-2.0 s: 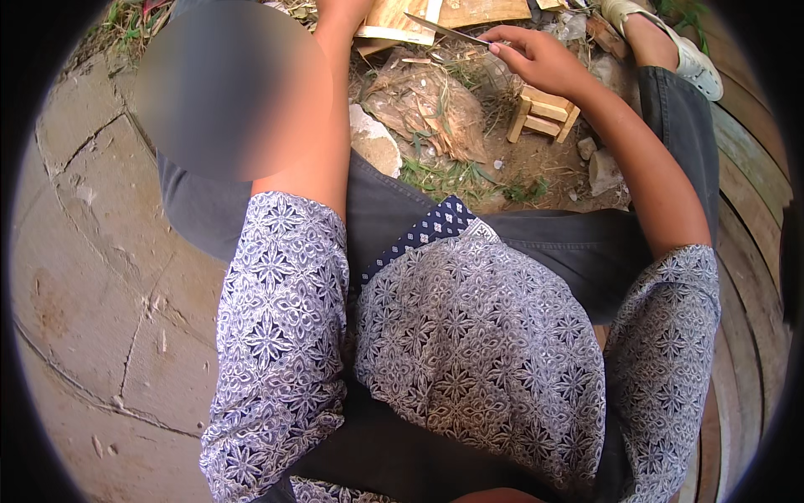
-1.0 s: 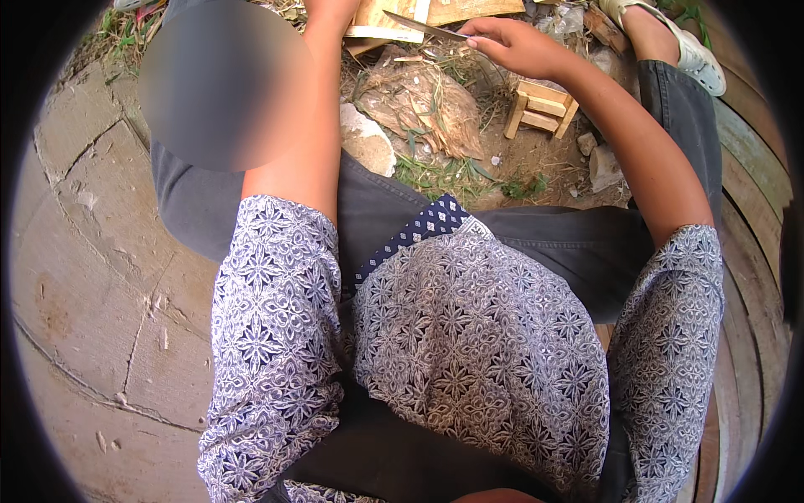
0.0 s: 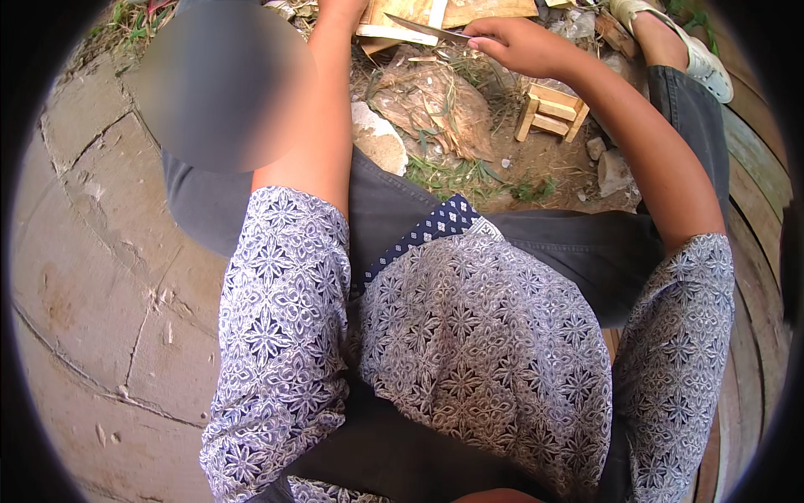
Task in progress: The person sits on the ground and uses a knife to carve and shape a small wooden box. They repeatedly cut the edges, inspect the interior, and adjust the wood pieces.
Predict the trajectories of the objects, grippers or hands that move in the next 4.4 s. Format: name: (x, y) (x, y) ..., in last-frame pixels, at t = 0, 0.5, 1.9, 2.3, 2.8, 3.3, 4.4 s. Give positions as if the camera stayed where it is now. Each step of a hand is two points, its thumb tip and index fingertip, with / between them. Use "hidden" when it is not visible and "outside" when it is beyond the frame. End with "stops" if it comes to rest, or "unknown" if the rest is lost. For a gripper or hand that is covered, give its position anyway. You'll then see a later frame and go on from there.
small wooden box: (402, 16) (399, 16) outside outside outside outside hidden
knife with wooden handle: (456, 38) (454, 40) (539, 68) (526, 76) (522, 77) (560, 30) hidden
left hand: outside outside (418, 37)/(404, 24) (420, 34)/(411, 24) (417, 37)/(423, 16) outside unknown
right hand: (472, 42)/(470, 33) (470, 42)/(463, 49) (554, 87)/(542, 79) (540, 96)/(528, 82) (535, 98)/(526, 81) (565, 59)/(555, 53) unknown

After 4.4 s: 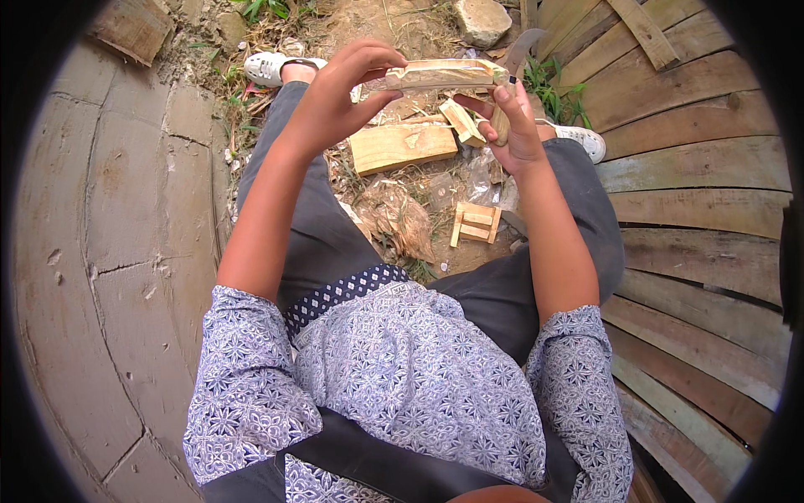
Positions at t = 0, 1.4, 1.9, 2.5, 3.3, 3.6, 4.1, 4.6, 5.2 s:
small wooden box: (442, 75) (423, 80) (413, 95) (433, 105) (407, 138) (406, 132) (397, 143) (401, 157) (397, 154)
knife with wooden handle: (509, 80) (492, 83) (485, 91) (453, 115) (469, 139) (466, 143) stops
left hand: (396, 91)/(401, 62) (385, 90)/(380, 70) (391, 105)/(388, 89) (396, 103)/(401, 101) (396, 168)/(381, 114) (394, 152)/(389, 104) (388, 158)/(371, 126) (375, 152)/(372, 150) (379, 169)/(387, 153)
right hand: (501, 86)/(491, 72) (458, 119)/(476, 88) (465, 102)/(472, 98) (429, 140)/(444, 129) (454, 146)/(460, 152) (451, 149)/(457, 155) stops

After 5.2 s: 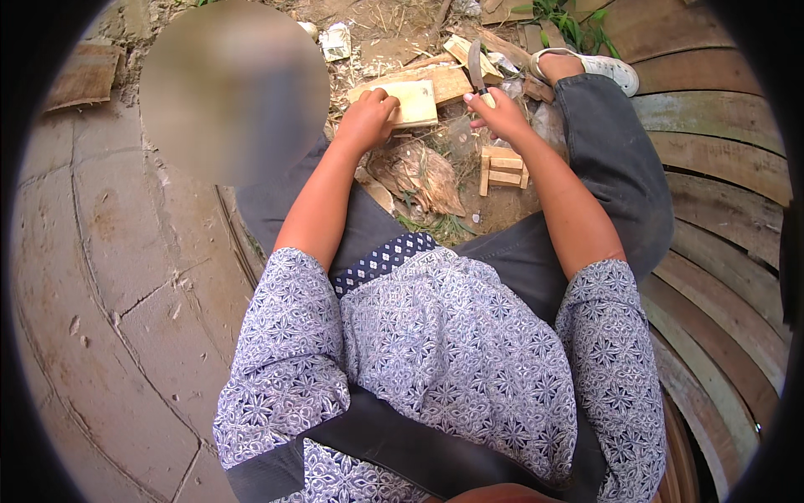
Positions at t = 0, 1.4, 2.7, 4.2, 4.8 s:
small wooden box: (406, 104) (397, 88) (413, 92) (409, 97) (408, 101)
knife with wooden handle: (479, 84) (466, 109) (444, 104) (442, 105) (432, 103)
left hand: (389, 124)/(394, 105) (396, 125)/(361, 79) (419, 111)/(377, 77) (418, 114)/(369, 82) (419, 114)/(367, 82)
right hand: (465, 96)/(474, 100) (471, 120)/(470, 112) (462, 115)/(455, 107) (457, 118)/(454, 109) (437, 122)/(438, 112)

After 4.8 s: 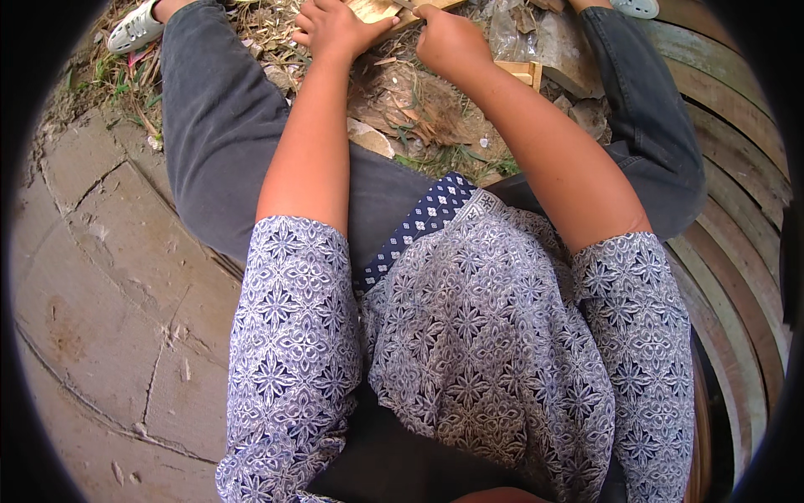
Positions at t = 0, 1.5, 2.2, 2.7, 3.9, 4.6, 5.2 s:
small wooden box: (374, 9) (367, 7) (370, 13) (361, 7) stops
knife with wooden handle: (411, 8) (417, 16) (429, 17) (401, 3) (400, 10) (405, 9) (422, 14)
left hand: (393, 23)/outside (389, 27)/(309, 3) (387, 28)/(308, 2) stops
right hand: (422, 31)/(420, 18) (433, 38)/(428, 24) (444, 32)/(434, 21) (417, 26)/(411, 7) (409, 29)/(405, 14) (419, 28)/(415, 12) (433, 30)/(429, 18)

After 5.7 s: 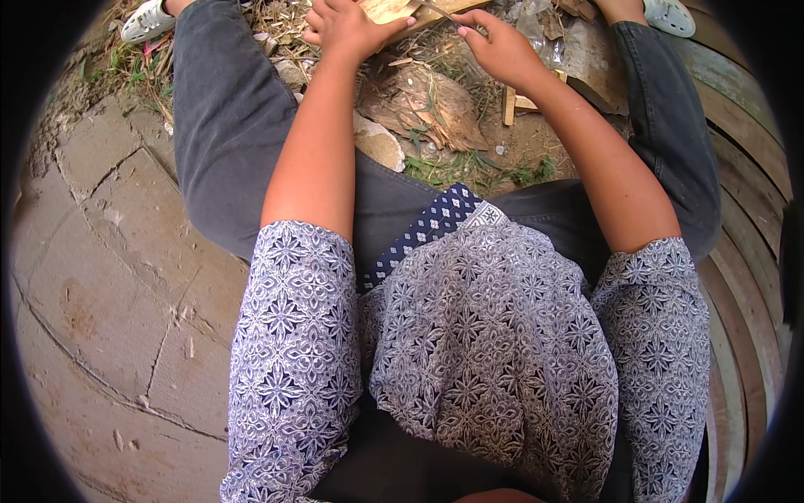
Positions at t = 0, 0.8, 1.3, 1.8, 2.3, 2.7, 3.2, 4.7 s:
small wooden box: (386, 9) (382, 7) (387, 7) (393, 8) (394, 6) (396, 2) (401, 5) (398, 9)
right hand: (460, 30)/(455, 18) (449, 35)/(447, 20) (456, 25)/(451, 22) (461, 23)/(461, 18) (454, 24)/(455, 10) (447, 19)/(449, 10) (463, 20)/(462, 12) (461, 24)/(460, 18)

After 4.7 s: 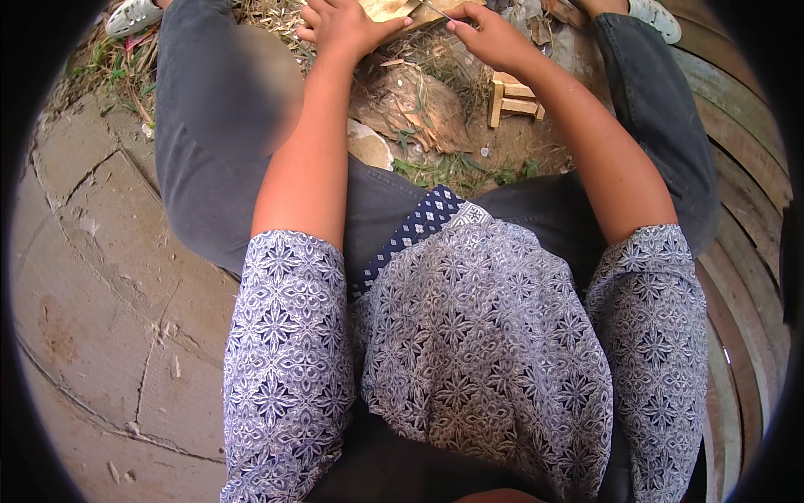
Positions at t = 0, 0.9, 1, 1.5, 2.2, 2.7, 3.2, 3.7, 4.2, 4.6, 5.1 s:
right hand: (450, 26)/(449, 20) (444, 31)/(444, 23) (442, 32)/(444, 23) (445, 34)/(445, 24) (440, 35)/(443, 27) (434, 31)/(435, 20) (439, 24)/(438, 17) (441, 28)/(443, 17) (446, 33)/(448, 24) (431, 24)/(440, 17) (450, 32)/(451, 22)

